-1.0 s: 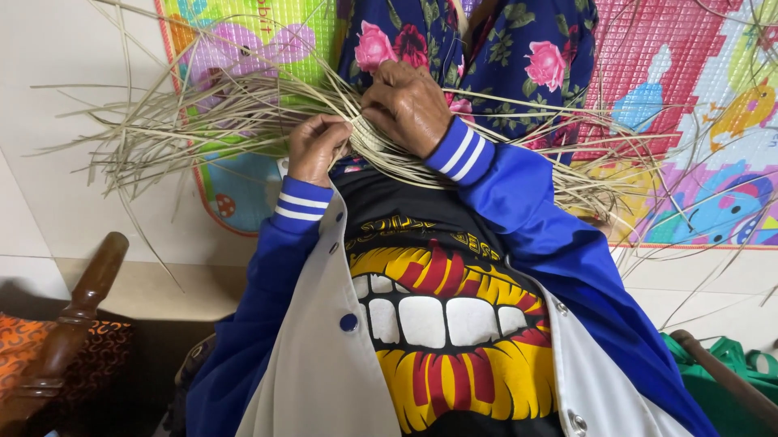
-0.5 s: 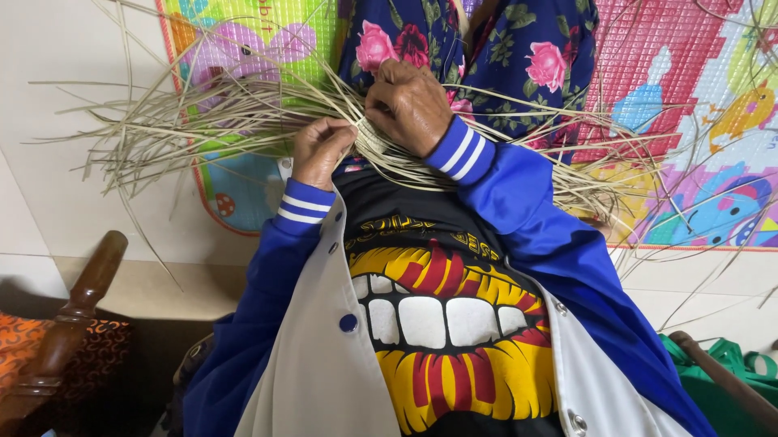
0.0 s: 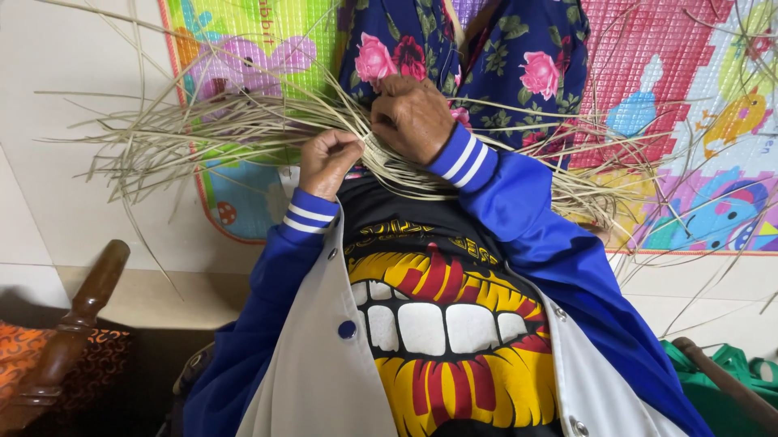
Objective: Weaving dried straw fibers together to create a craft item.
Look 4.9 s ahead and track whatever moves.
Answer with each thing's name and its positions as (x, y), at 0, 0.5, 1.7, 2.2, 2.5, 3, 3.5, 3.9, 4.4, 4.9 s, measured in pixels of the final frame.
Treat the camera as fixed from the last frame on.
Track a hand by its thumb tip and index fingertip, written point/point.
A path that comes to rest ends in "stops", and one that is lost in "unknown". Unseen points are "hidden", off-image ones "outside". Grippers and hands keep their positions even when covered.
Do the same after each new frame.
left hand: (359, 149)/(358, 143) (363, 152)/(362, 144) (364, 149)/(368, 144) (367, 149)/(368, 141) stops
right hand: (380, 121)/(382, 124) (385, 120)/(389, 122) (370, 157)/(376, 149) (382, 159)/(388, 156) (374, 142)/(383, 145) (371, 137)/(378, 127) (374, 153)/(382, 147) (382, 159)/(383, 147) (383, 162)/(393, 155) (378, 142)/(393, 143)

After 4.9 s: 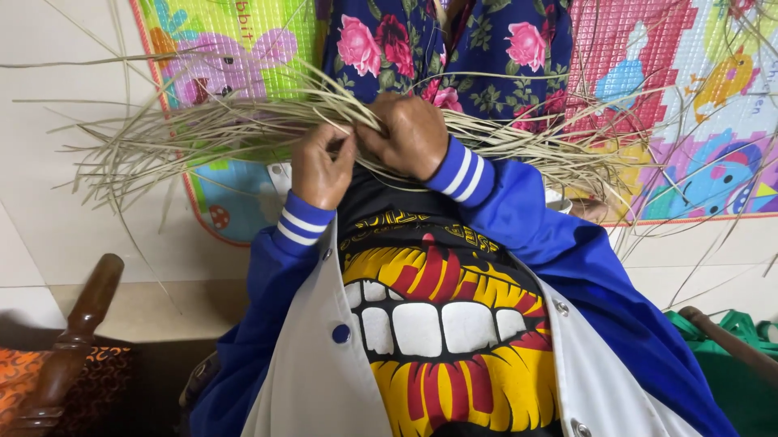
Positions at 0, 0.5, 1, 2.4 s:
right hand: (358, 135)/(375, 135) (361, 131)/(357, 122) (369, 147)/(364, 139) (373, 153)/(388, 147)

